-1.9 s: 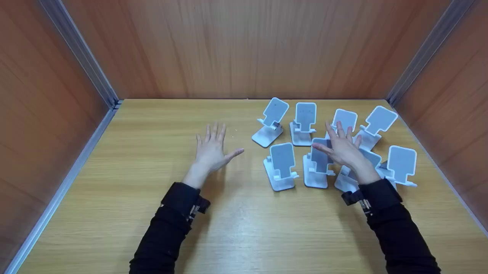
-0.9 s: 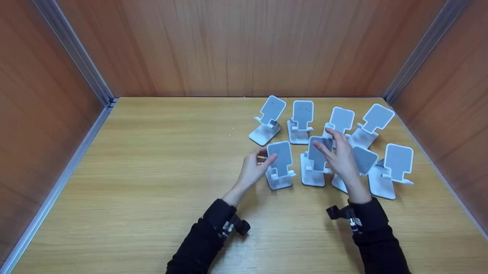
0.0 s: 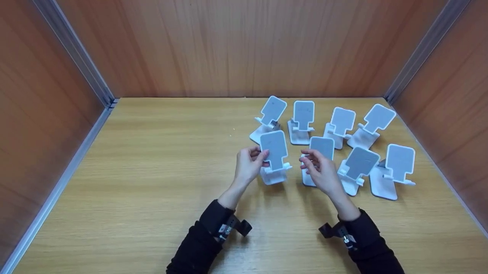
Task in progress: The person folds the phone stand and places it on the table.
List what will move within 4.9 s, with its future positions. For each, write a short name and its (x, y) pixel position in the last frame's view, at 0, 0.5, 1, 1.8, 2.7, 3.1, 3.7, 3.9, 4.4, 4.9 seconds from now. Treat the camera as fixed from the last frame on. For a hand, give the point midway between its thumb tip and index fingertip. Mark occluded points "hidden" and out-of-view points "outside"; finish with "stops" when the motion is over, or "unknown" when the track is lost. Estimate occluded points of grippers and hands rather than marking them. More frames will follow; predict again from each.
left hand: (265, 152) (268, 149) (272, 151) (270, 150) (263, 144) (269, 140) (264, 146) (265, 149) (267, 155) (275, 162)
right hand: (298, 155) (284, 165) (281, 170) (274, 166) (272, 168) (274, 166) (274, 165) (274, 164) (276, 162) (281, 160)

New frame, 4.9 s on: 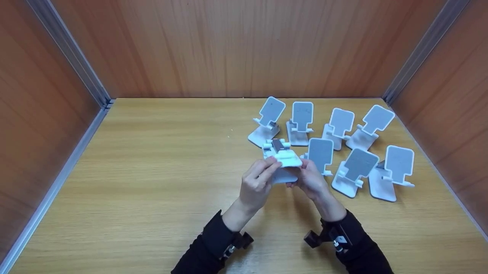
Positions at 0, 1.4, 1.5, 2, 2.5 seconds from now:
left hand: (274, 164) (272, 155) (270, 153) (271, 156) (271, 160)

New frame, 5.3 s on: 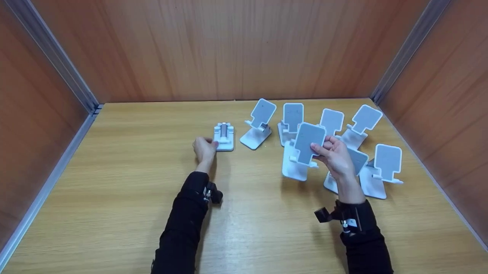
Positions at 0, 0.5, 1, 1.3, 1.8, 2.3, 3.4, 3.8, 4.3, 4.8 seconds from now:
white folding phone stand: (303, 151) (294, 148) (288, 144) (286, 145) (282, 146) (281, 146) (281, 150) (280, 150) (277, 151) (275, 151)
left hand: (211, 141) (238, 136) (267, 153) (269, 158) (265, 160) (265, 160) (268, 163) (267, 164) (264, 163) (262, 162)
right hand: (311, 142) (303, 137) (296, 133) (294, 134) (287, 140) (286, 142) (287, 137) (296, 133) (296, 132) (293, 136)

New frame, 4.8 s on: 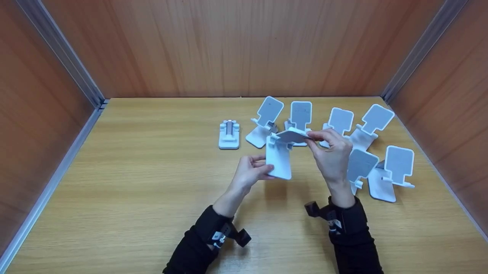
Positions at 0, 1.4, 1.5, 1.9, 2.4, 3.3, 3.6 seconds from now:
white folding phone stand: (282, 151) (274, 144) (274, 144) (273, 143) stops
left hand: (268, 161) (261, 152) (261, 151) (260, 150) stops
right hand: (302, 136) (293, 133) (291, 134) (283, 140) (279, 144) stops

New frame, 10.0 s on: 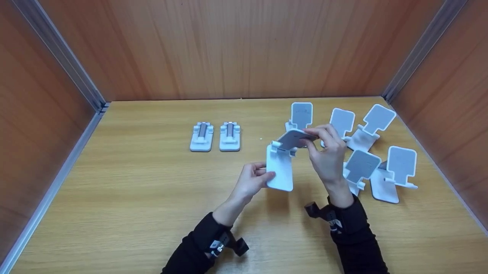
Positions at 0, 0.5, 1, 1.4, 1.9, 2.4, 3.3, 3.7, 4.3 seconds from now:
white folding phone stand: (284, 157) (273, 155) (266, 153) (266, 152) (266, 149) (268, 148) (267, 147) (252, 143) (200, 131)
left hand: (271, 168) (262, 162) (256, 157) (255, 155) (254, 152) (252, 148) (255, 153) (238, 149) (186, 137)
right hand: (299, 134) (284, 147) (274, 155) (280, 142) (279, 141) (276, 146) (272, 150) (283, 133) (309, 111)

